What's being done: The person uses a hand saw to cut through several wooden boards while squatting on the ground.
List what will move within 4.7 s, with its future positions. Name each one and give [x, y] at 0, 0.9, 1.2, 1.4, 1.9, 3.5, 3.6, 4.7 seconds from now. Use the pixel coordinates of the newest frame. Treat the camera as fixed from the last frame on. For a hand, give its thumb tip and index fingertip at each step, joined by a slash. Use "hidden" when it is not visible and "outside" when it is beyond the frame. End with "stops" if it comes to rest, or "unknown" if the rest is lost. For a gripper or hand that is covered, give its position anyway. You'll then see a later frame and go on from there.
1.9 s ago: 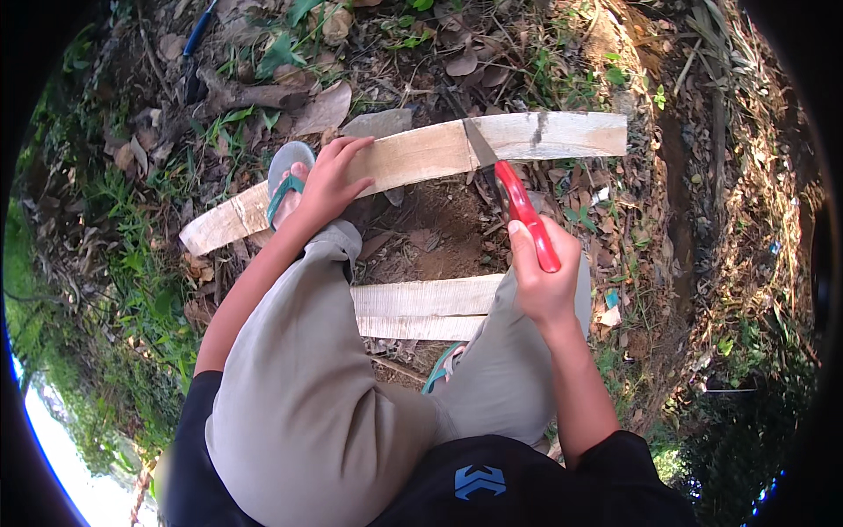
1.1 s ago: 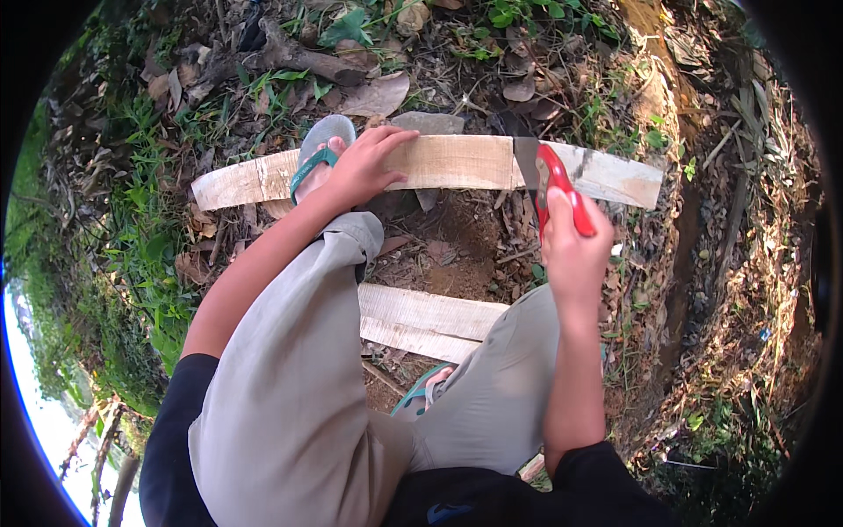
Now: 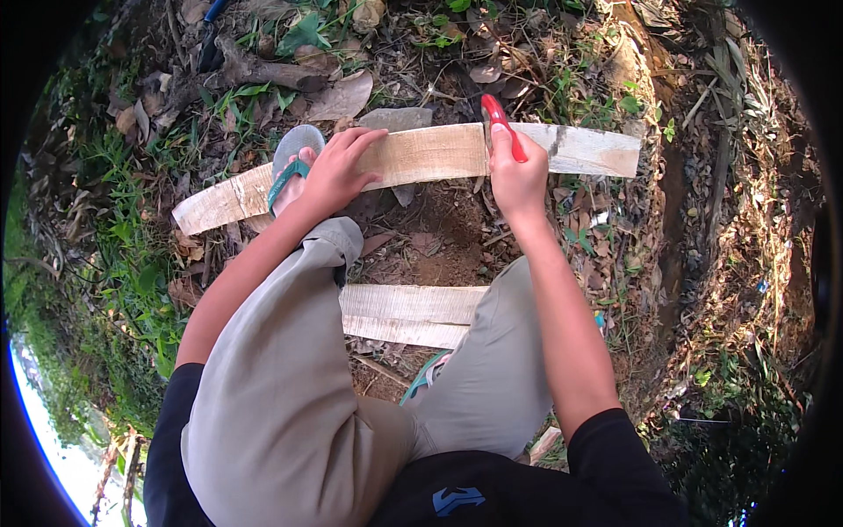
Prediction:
hand saw with red handle: [495, 116] [550, 167] [519, 87] [487, 85] [482, 96] [534, 172] [528, 182] [528, 190]
long wooden board with dark mark: [411, 154] [412, 151] [411, 159] [424, 162] [419, 163] [436, 156] [435, 156] [424, 156]
left hand: [375, 181]/[383, 134] [369, 170]/[371, 134] [377, 168]/[373, 137] [375, 173]/[371, 145] [373, 172]/[370, 144] [422, 165]/[417, 125] [423, 166]/[419, 125] [425, 158]/[418, 124]
right hand: [498, 128]/[495, 162] [566, 224]/[569, 243] [509, 159]/[527, 155] [490, 156]/[507, 138] [482, 135]/[497, 119] [555, 258]/[558, 260] [552, 279]/[554, 283] [569, 235]/[561, 277]

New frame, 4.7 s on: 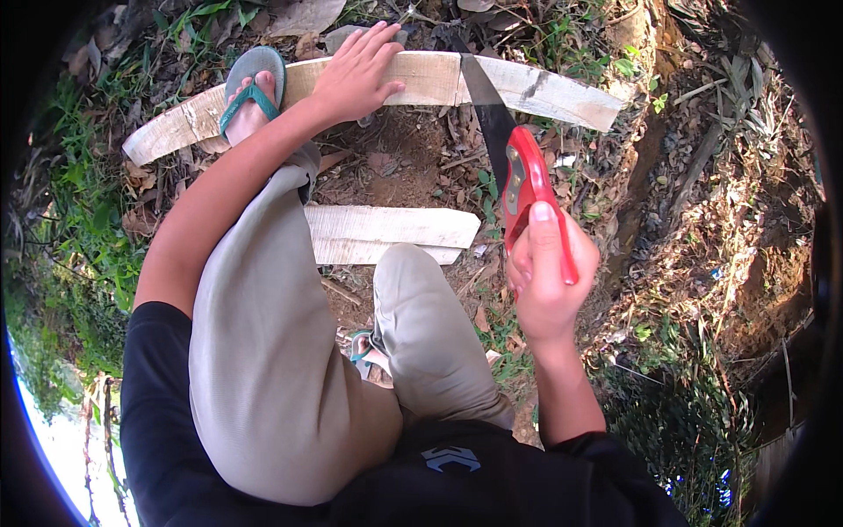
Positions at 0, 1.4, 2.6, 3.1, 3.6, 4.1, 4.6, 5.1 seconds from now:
hand saw with red handle: [507, 145] [473, 123] [516, 116] [531, 40] [644, 235] [497, 148] [520, 140] [491, 99]
long wooden board with dark mark: [402, 76] [405, 78] [390, 85] [386, 62] [381, 71] [411, 64] [406, 65] [403, 80]
left hand: [402, 78]/[401, 43] [395, 86]/[407, 40] [392, 95]/[410, 42] [383, 82]/[384, 19] [370, 85]/[373, 28] [397, 64]/[395, 35] [395, 65]/[390, 33] [401, 81]/[396, 46]
right hand: [539, 201]/[522, 238] [461, 205]/[458, 214] [580, 143]/[573, 180] [599, 7]/[625, 49] [624, 342]/[614, 344] [491, 242]/[498, 249] [512, 228]/[512, 237] [492, 144]/[488, 164]

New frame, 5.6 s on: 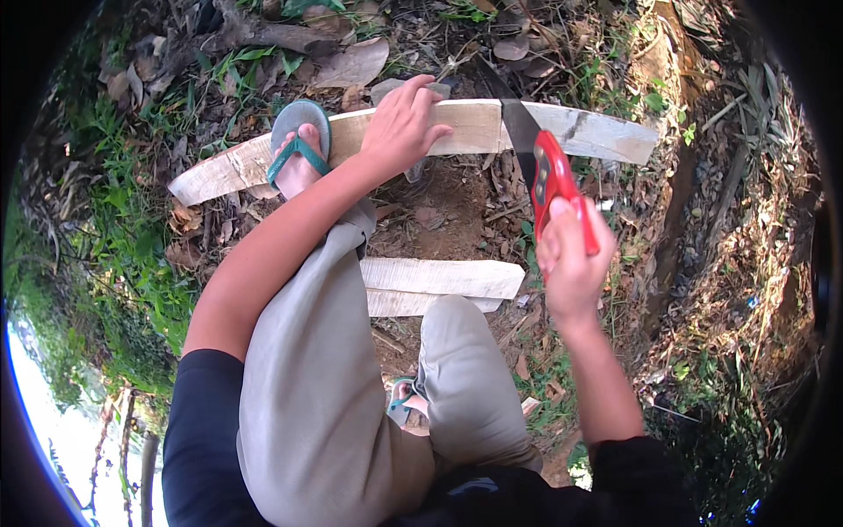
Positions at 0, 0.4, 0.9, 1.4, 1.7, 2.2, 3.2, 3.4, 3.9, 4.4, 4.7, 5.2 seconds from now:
hand saw with red handle: [535, 155] [717, 247] [673, 216] [539, 212] [529, 235] [562, 227] [520, 171] [520, 176] [514, 165] [523, 151] [525, 117] [494, 156]
long wooden board with dark mark: [441, 125] [439, 126] [457, 126] [460, 122] [463, 124] [457, 121] [452, 153] [451, 159] [432, 156] [440, 150] [430, 125] [440, 117]
left hand: [447, 127]/[433, 93] [433, 132]/[422, 99] [432, 135]/[432, 98] [443, 124]/[436, 95] [443, 125]/[433, 96] [444, 125]/[432, 85] [437, 151]/[439, 102] [443, 156]/[450, 106] [425, 144]/[444, 109] [417, 140]/[436, 104] [414, 127]/[423, 81] [417, 132]/[425, 86]
right hand: [555, 200]/[551, 219] [704, 368]/[690, 362] [660, 291]/[648, 300] [531, 303]/[536, 313] [525, 330]/[532, 338] [577, 307]/[572, 316] [522, 226]/[516, 238] [515, 231]/[511, 244] [508, 222]/[505, 235] [529, 183]/[530, 206] [546, 131]/[549, 157] [474, 220]/[480, 217]

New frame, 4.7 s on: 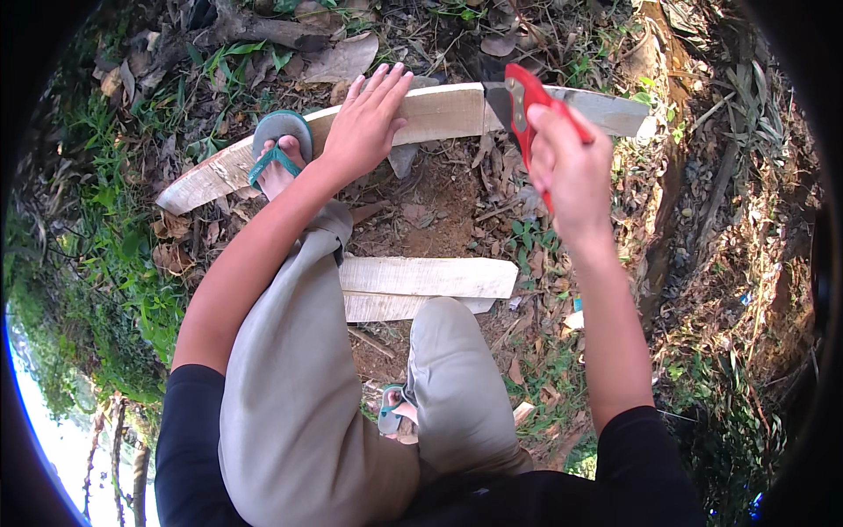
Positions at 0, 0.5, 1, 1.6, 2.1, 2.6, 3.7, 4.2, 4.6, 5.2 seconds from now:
hand saw with red handle: [516, 103] [487, 143] [684, 86] [565, 190] [536, 214] [541, 223] [502, 184] [518, 202] [537, 232] [461, 210]
long wooden board with dark mark: [419, 113] [427, 110] [421, 124] [441, 123] [454, 123] [447, 125] [428, 129] stops
left hand: [402, 121]/[412, 75] [405, 126]/[414, 80] [409, 138]/[416, 86] [418, 129]/[417, 95] [420, 125]/[418, 91] [396, 120]/[403, 81] [210, 370]/[206, 349] [212, 454]/[191, 438] [221, 315]/[205, 288] [348, 176]/[347, 137]
right hand: [538, 117]/[542, 143] [464, 216]/[470, 213] [740, 178]/[721, 179] [517, 296]/[518, 303] [491, 297]/[493, 300] [491, 297]/[500, 295] [504, 248]/[505, 239] [517, 259]/[522, 249] [518, 284]/[525, 276] [447, 269]/[459, 263]

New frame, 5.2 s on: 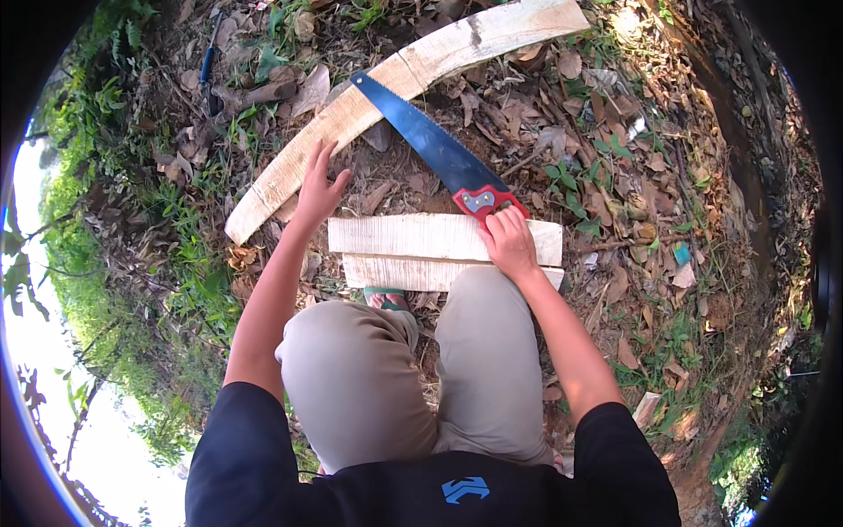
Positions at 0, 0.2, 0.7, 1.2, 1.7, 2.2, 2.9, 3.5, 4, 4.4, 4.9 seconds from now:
hand saw with red handle: [441, 152] [442, 152] [445, 155] [452, 166] [429, 166] stops
short pale wooden board: [435, 274] [435, 274] [435, 274] [435, 274] [473, 280] [454, 270] [454, 270] [454, 270] [454, 270] [451, 264] [427, 320]
left hand: [348, 169]/[335, 139] [341, 208]/[337, 186] [335, 268]/[329, 250] [311, 394]/[311, 383] [301, 386]/[305, 373] [290, 397]/[297, 382] [273, 397]/[280, 388] [280, 413]/[287, 402] [275, 408]/[280, 398] [327, 377]/[330, 367] [326, 424]/[329, 422]
right hand: [480, 229]/[490, 219] [475, 234]/[486, 211] [476, 238]/[488, 216] [470, 234]/[481, 219] [427, 275]/[435, 260] [412, 517]/[427, 481] outside outside [441, 495]/[438, 471] [529, 264]/[558, 253] [570, 358]/[569, 345]

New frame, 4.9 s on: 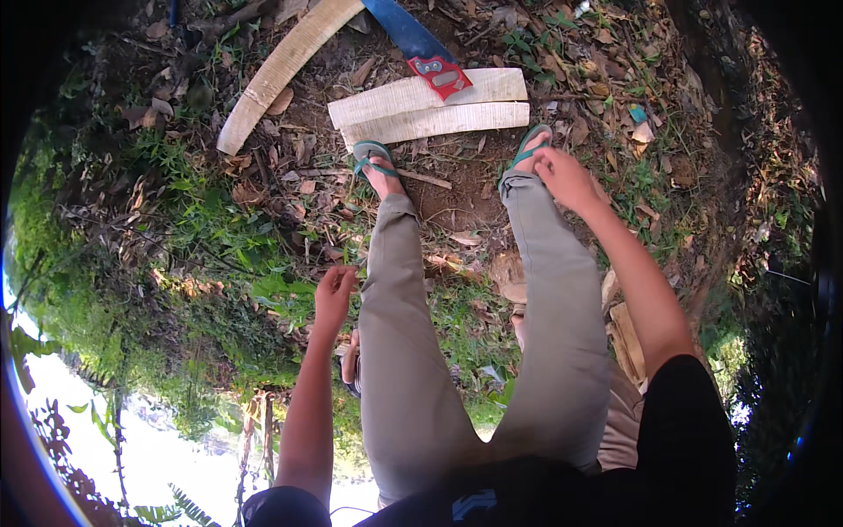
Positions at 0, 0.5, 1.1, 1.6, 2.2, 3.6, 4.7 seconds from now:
hand saw with red handle: [419, 46] [419, 46] [419, 46] [419, 46] [419, 46] [417, 21] [423, 18]
long wooden board with dark mark: [303, 42] [303, 42] [303, 42] [303, 42] [303, 42] outside outside
left hand: [354, 270]/[355, 271] [385, 361]/[377, 380] [403, 377]/[395, 394] [429, 364]/[420, 387] [388, 381]/[370, 407] [329, 28]/[306, 7] outside
right hand: [543, 165]/[539, 156] [560, 403]/[586, 403] [599, 361]/[618, 359] [603, 340]/[626, 313] [631, 350]/[650, 341] [458, 64]/[462, 55] [448, 56]/[453, 62]

